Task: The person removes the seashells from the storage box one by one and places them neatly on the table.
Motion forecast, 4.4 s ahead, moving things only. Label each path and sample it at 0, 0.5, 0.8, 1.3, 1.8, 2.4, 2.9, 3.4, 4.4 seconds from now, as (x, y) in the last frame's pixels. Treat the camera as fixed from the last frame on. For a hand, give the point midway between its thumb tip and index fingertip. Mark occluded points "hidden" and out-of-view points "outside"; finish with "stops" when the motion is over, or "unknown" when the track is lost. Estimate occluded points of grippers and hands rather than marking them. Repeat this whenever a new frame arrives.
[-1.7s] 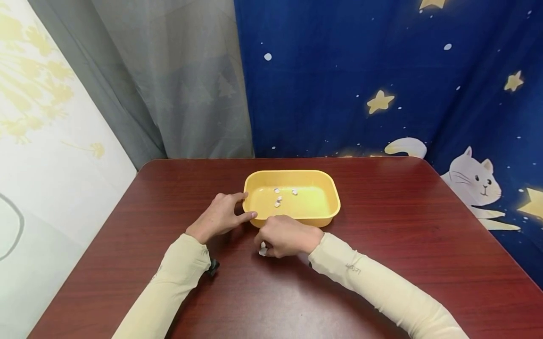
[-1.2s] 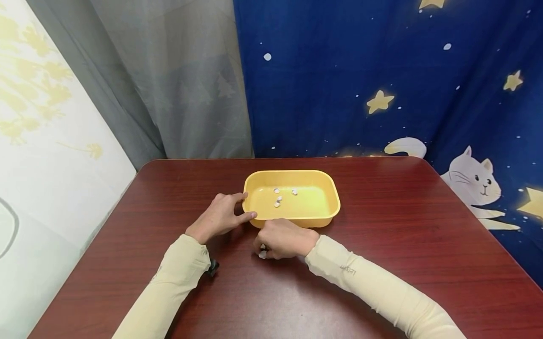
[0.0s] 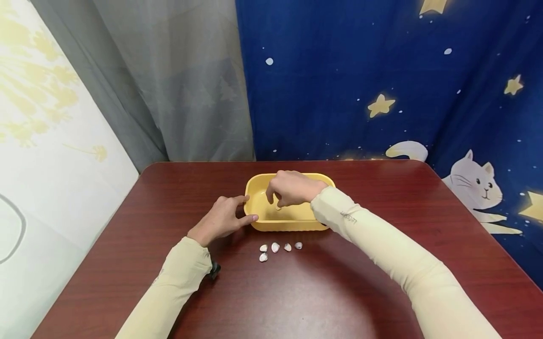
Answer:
small white seashell: (281, 201) (281, 201) (281, 202) (281, 202) (282, 197) (284, 197) (280, 210) (278, 230) (276, 257)
right hand: (270, 206) (275, 201) (277, 202) (279, 203) (281, 199) (280, 200) (276, 212) (274, 232) (272, 258)

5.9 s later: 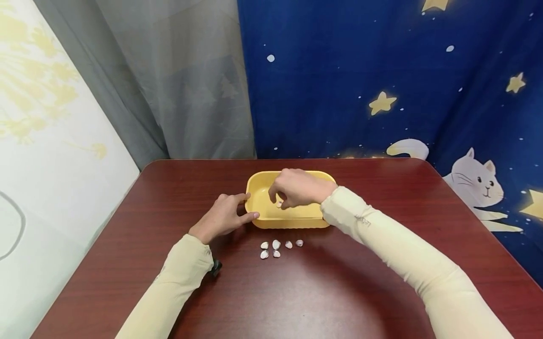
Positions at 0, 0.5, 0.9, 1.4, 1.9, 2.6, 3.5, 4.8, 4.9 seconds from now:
small white seashell: (279, 204) (279, 204) (279, 204) (279, 204) (283, 196) (294, 209) (291, 251) (290, 256) (290, 256)
right hand: (273, 208) (277, 198) (277, 204) (277, 204) (280, 197) (291, 211) (290, 253) stops

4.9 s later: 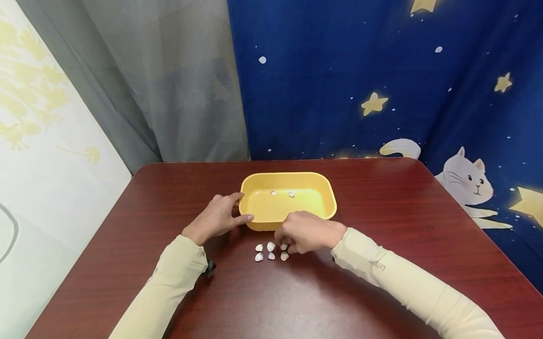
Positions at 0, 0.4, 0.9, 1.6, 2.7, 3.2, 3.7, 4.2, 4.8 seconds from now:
small white seashell: (273, 193) (273, 193) (273, 193) (273, 193) (273, 195) (275, 194) (279, 198) (289, 215) (296, 249)
right hand: (282, 250) (277, 219) (273, 195) (270, 193) (270, 198) (271, 196) (274, 199) (285, 218) (295, 249)

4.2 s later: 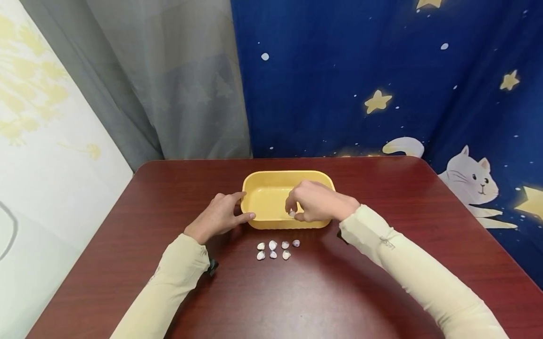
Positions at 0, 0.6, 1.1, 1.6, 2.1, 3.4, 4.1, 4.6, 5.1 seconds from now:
small white seashell: (292, 214) (298, 248) (298, 253) stops
right hand: (288, 217) (297, 249) (297, 254) (294, 246) (288, 216) (291, 194) (291, 191) (291, 190) (290, 203)

